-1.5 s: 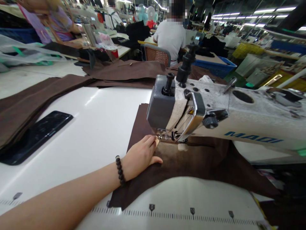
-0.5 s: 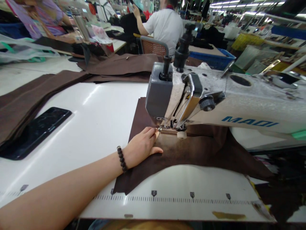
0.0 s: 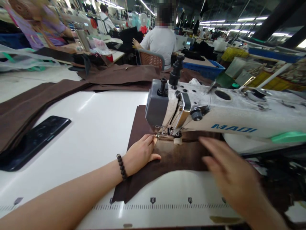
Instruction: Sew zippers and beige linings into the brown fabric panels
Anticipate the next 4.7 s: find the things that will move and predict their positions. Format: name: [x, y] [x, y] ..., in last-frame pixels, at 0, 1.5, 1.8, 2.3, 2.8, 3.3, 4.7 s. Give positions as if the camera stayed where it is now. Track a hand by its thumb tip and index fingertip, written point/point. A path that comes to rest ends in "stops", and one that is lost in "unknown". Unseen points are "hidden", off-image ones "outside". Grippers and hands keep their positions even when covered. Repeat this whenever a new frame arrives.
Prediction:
brown fabric panel with zipper: [184, 152] [192, 150] [193, 149] [194, 150] [195, 148] [170, 181] [163, 192]
left hand: [161, 159]/[157, 141] [159, 161]/[159, 144] [158, 160]/[157, 143] [159, 157]/[158, 143] [159, 155]/[158, 141] [152, 149]/[154, 144] outside/[156, 210]

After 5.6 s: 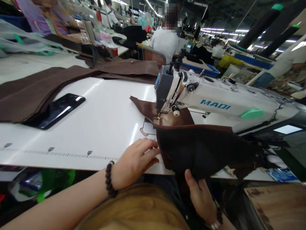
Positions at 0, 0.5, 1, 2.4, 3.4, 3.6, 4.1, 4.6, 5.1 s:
brown fabric panel with zipper: [191, 147] [191, 154] [166, 158] [163, 152] [161, 147] [161, 143] [160, 141] [161, 139] [161, 134]
left hand: [160, 155]/[162, 151] [163, 165]/[158, 173] unknown
right hand: [185, 171]/[180, 163] [176, 185]/[176, 173] [174, 196]/[157, 168] [167, 144]/[161, 135] [162, 125]/[161, 118] [162, 122]/[160, 119] [164, 128]/[162, 119] [165, 131]/[161, 122] [164, 125]/[161, 118]

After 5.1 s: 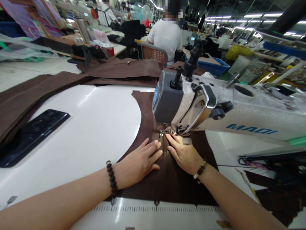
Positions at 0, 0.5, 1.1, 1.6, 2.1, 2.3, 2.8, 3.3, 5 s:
brown fabric panel with zipper: [166, 160] [165, 151] [164, 145] [166, 145] [173, 158] [172, 168] [189, 160] [191, 157] [192, 156]
left hand: [159, 166]/[163, 153] [159, 153]/[164, 144] [158, 146]/[159, 143] [159, 145]/[160, 142] [148, 132]/[151, 133] [158, 145]/[157, 140] [168, 162]/[159, 145] [165, 164]/[158, 141] [165, 157]/[157, 138]
right hand: [169, 145]/[165, 134] [171, 139]/[166, 139] [172, 137]/[166, 135] unknown

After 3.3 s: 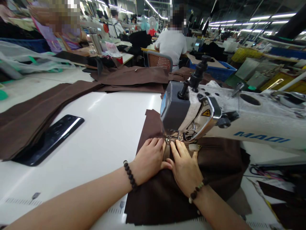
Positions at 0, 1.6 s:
left hand: [172, 169]/[164, 146] [172, 162]/[163, 143]

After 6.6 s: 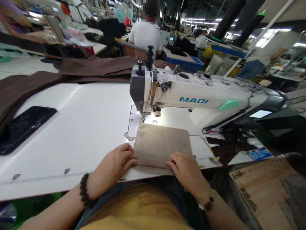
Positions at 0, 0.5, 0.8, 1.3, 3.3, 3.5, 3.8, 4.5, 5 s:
beige lining piece: [162, 146] [171, 153] [166, 151] [163, 151] hidden hidden hidden [159, 147] [159, 150]
brown zipper: hidden hidden hidden hidden [226, 152] [226, 152] [226, 150] [160, 136] [142, 146]
left hand: [135, 157]/[132, 162] [135, 151]/[144, 144] [137, 141]/[143, 134] [142, 130]/[143, 124] unknown
right hand: [168, 162]/[171, 167] [158, 160]/[146, 152] [147, 154]/[141, 142] [145, 142]/[143, 130] [230, 151]/[221, 145] [229, 149]/[222, 146] [231, 149]/[223, 143] [164, 142]/[159, 141] [145, 134]/[141, 132]

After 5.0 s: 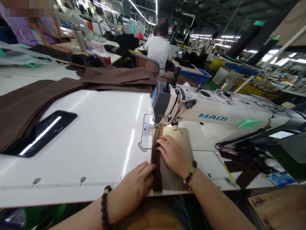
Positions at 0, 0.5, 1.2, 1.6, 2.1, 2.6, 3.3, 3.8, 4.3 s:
beige lining piece: [175, 165] [175, 171] [176, 168] [177, 167] [178, 165] [179, 161] [176, 140] [176, 140] [178, 145]
brown zipper: [156, 158] [158, 171] [159, 171] [160, 170] [161, 168] [162, 164] [159, 148] [159, 147] [159, 153]
plain brown fabric panel: [31, 102] [31, 102] [31, 102] [31, 102] [31, 102] [31, 102] outside outside hidden
left hand: [148, 180]/[152, 184] [153, 197]/[153, 198] [154, 156]/[157, 150] [156, 152]/[159, 144] [156, 152]/[159, 141] [157, 148]/[158, 136] [27, 118]/[17, 122] outside unknown
right hand: [160, 146]/[156, 143] [162, 154]/[156, 144] [161, 153]/[156, 142] [163, 155]/[157, 143] [163, 153]/[157, 141] [162, 147]/[156, 136] [163, 150]/[157, 141] [162, 149]/[156, 141] [160, 149]/[157, 138]

